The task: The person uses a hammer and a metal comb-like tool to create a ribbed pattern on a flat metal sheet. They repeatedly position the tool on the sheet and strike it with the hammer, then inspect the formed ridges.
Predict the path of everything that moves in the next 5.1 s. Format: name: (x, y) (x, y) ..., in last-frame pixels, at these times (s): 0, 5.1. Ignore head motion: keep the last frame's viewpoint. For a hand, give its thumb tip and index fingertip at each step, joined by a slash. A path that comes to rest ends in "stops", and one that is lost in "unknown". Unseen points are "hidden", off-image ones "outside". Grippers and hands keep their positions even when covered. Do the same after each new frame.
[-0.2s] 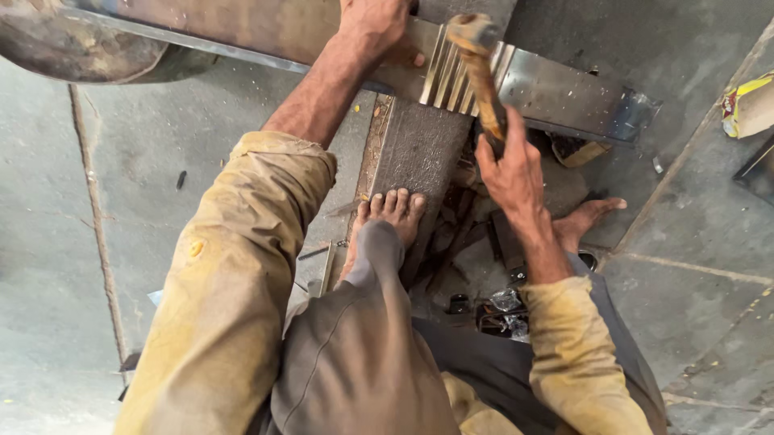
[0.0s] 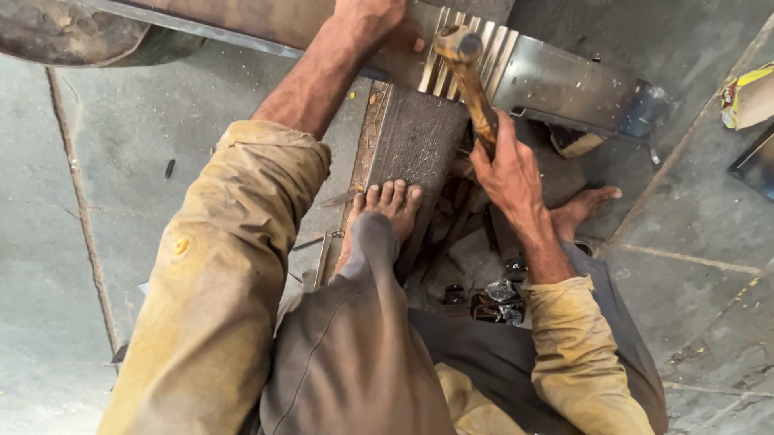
long metal sheet with ribbed section: (466, 56) (440, 48)
metal hammer with wooden handle: (474, 94) (601, 102)
left hand: (409, 207)/(415, 186) (420, 43)/(395, 11)
right hand: (480, 141)/(501, 106) (534, 146)/(560, 125)

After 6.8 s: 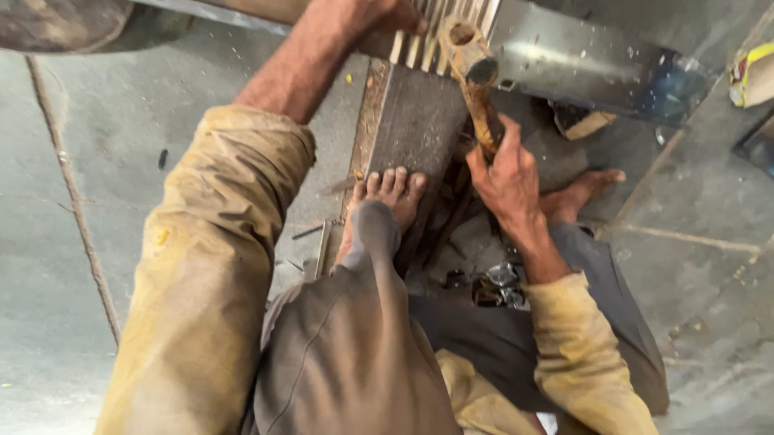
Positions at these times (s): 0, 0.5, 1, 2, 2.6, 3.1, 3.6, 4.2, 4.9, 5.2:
long metal sheet with ribbed section: (443, 30) (441, 38) (426, 35) (432, 31) (423, 39) (427, 34) (420, 32) (416, 42) (420, 46) (422, 47)
metal hammer with wooden handle: (480, 103) (474, 80) (528, 81) (500, 118) (498, 82) (472, 119) (516, 104) (488, 99) (475, 125) (463, 123)
left hand: (407, 31)/(407, 25) (413, 44)/(391, 16) (417, 34)/outside (415, 35)/(395, 29) (415, 34)/(396, 24) (421, 32)/(410, 23) (411, 33)/(395, 10) (410, 34)/(393, 29) unknown
right hand: (476, 143)/(496, 113) (478, 134)/(498, 105) (505, 114)/(528, 94) (487, 157)/(508, 132) (483, 122)/(505, 99) (470, 161)/(489, 134) (499, 160)/(525, 135) (492, 151)/(513, 127) (478, 174)/(495, 150) (473, 170)/(495, 145)

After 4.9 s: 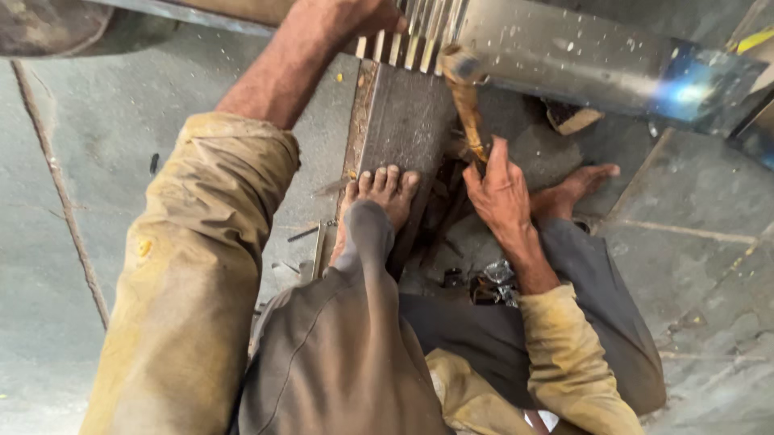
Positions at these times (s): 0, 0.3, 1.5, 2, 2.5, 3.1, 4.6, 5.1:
long metal sheet with ribbed section: (411, 35) (413, 36) (414, 26) (413, 29) (431, 33) (460, 40) outside (411, 67)
metal hammer with wooden handle: (468, 115) (456, 113) (482, 72) (460, 124) (468, 146) (520, 189) (480, 225) (480, 225)
wooden mallet: hidden hidden hidden hidden hidden hidden (546, 75) (588, 28)
right hand: (472, 165)/(488, 141) (466, 160)/(488, 135) (476, 127)/(500, 104) (463, 167)/(478, 144) (466, 189)/(485, 166) (491, 217)/(512, 205) (514, 123)/(525, 111) (538, 103)/(545, 100)

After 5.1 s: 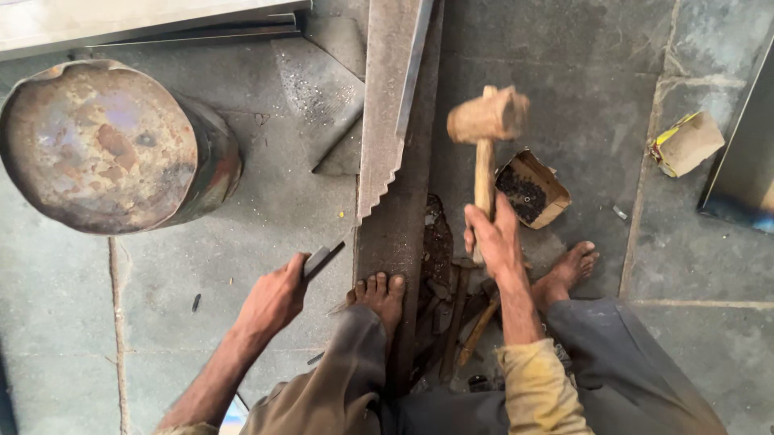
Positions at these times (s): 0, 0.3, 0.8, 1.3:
long metal sheet with ribbed section: (380, 197) (374, 204) (372, 208) (371, 210)
wooden mallet: (485, 155) (509, 49) (479, 9) (473, 45)
right hand: (468, 206)/(475, 203) (481, 87)/(495, 73) (475, 11)/outside (462, 60)/(489, 22)

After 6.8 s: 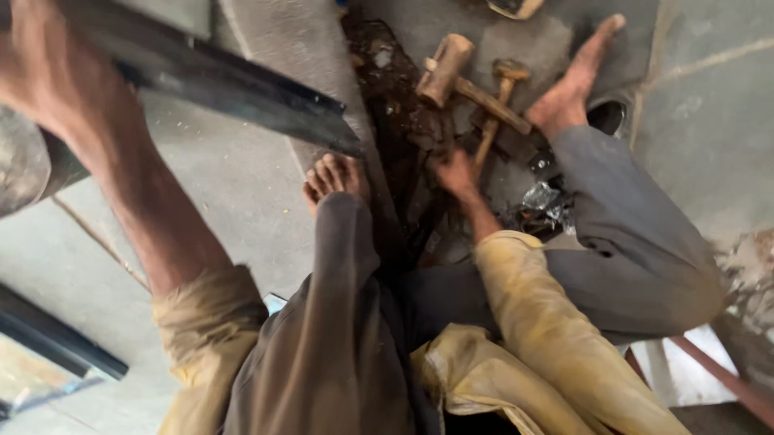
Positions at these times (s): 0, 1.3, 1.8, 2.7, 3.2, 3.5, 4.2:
long metal sheet with ribbed section: (157, 54) outside outside outside outside outside outside
long dark metal shears: hidden (464, 158) (447, 151) (416, 127) (420, 160) (407, 143) (404, 139)
left hand: (62, 11)/outside (154, 12)/(48, 1) outside outside outside outside outside
right hand: (437, 160)/(447, 146) (454, 160)/(480, 130) (449, 191)/(450, 163) (446, 215)/(431, 207) (476, 252)/(458, 227) (464, 238)/(447, 212) (431, 220)/(444, 214)

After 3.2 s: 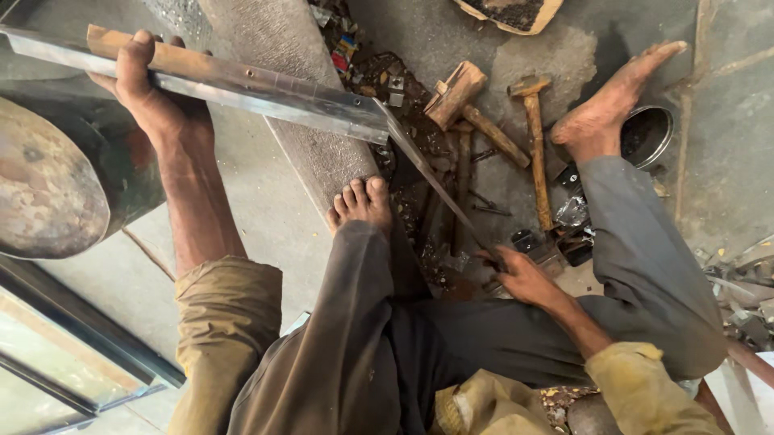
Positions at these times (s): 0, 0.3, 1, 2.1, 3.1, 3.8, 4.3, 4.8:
long metal sheet with ribbed section: (133, 66) (142, 69) (133, 68) (289, 152) (245, 255) (238, 265) (236, 267) (155, 163)
long dark metal shears: (435, 184) (420, 168) (422, 163) (444, 161) (419, 67) (412, 69) (419, 71) (395, 106)
left hand: (137, 48)/(98, 32) (138, 49)/(97, 43) (136, 49)/(79, 23) (206, 264)/(203, 245) (380, 189)/(371, 179) (376, 185)/(361, 177) (375, 186)/(360, 178) (203, 214)/(192, 203)
right hand: (497, 276)/(478, 250) (483, 262)/(464, 235) (452, 243)/(467, 236) (465, 235)/(454, 232) (444, 188)/(420, 165) (449, 172)/(428, 146) (420, 155)/(443, 148) (421, 186)/(434, 167)

